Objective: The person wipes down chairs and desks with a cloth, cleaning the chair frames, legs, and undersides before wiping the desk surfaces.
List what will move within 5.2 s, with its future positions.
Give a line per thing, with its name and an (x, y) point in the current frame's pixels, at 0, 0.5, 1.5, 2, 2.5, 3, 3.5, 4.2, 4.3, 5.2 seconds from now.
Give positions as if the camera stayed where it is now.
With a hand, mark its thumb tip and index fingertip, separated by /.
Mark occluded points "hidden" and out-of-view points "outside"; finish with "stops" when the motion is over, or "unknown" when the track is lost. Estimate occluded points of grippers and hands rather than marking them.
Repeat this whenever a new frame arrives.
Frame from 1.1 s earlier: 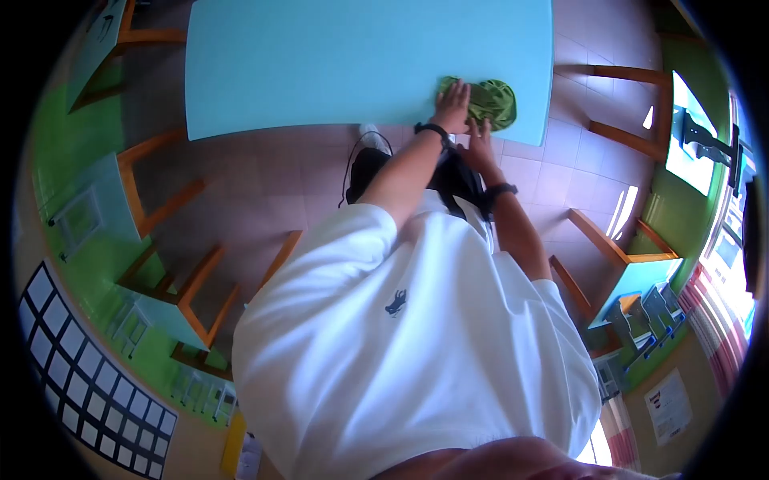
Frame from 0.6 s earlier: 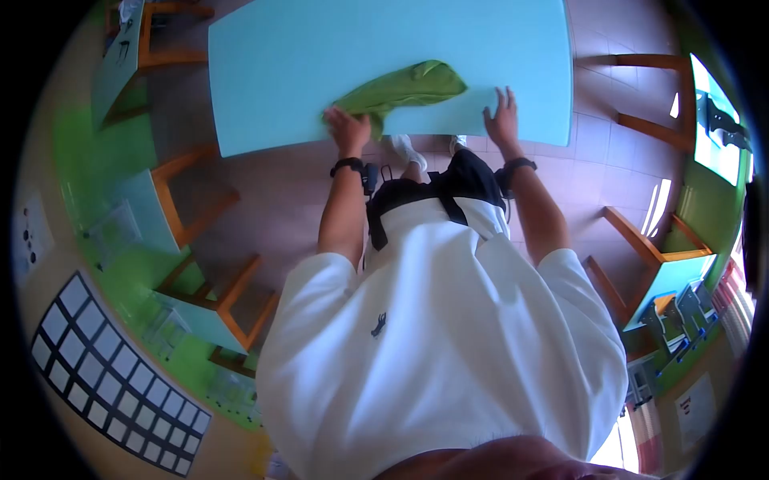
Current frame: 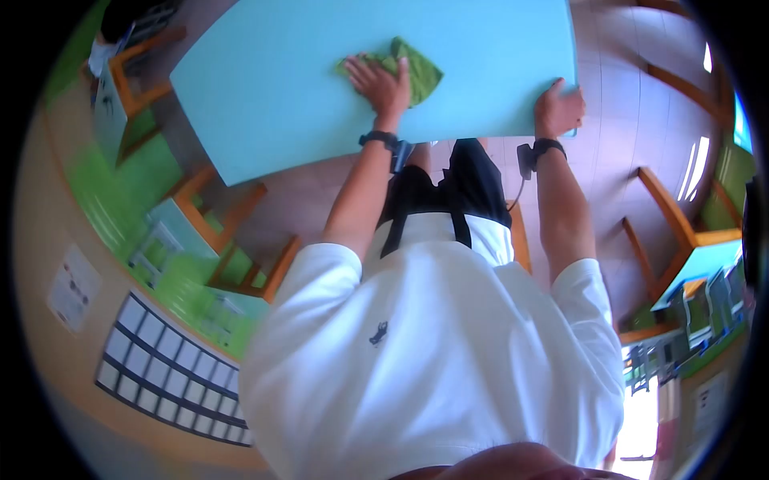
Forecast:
green cleaning cloth: (406, 72) (532, 45) (298, 56) (498, 48) (300, 88) (359, 87) (390, 116) (432, 113) (457, 110) (312, 152)
left hand: (405, 60)/(360, 52) (548, 59)/(543, 23) (308, 41)/(281, 49) (523, 77)/(513, 45) (304, 85)/(285, 76) (380, 98)/(350, 79) (385, 129)/(393, 111) (441, 145)/(442, 126) (469, 141)/(467, 120) (313, 173)/(314, 162)
right hand: (558, 81)/(577, 90) (560, 81)/(580, 89) (561, 79)/(581, 89) (560, 79)/(581, 88) (560, 79)/(580, 89) (560, 79)/(580, 88) (558, 79)/(579, 89) (480, 155)/(467, 134) (463, 160)/(447, 138) (315, 153)/(315, 142)

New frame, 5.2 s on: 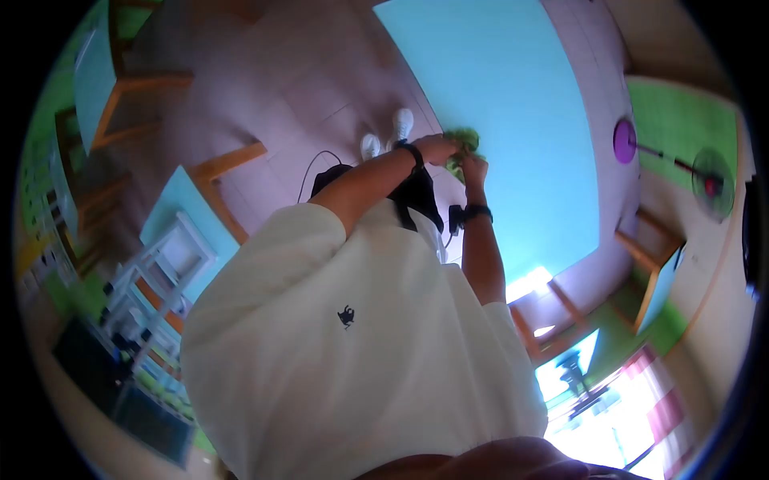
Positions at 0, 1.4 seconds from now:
green cleaning cloth: (463, 151) (299, 15)
left hand: (446, 157)/(452, 153) (293, 26)/(290, 21)
right hand: (461, 154)/(461, 146) (299, 9)/(298, 8)

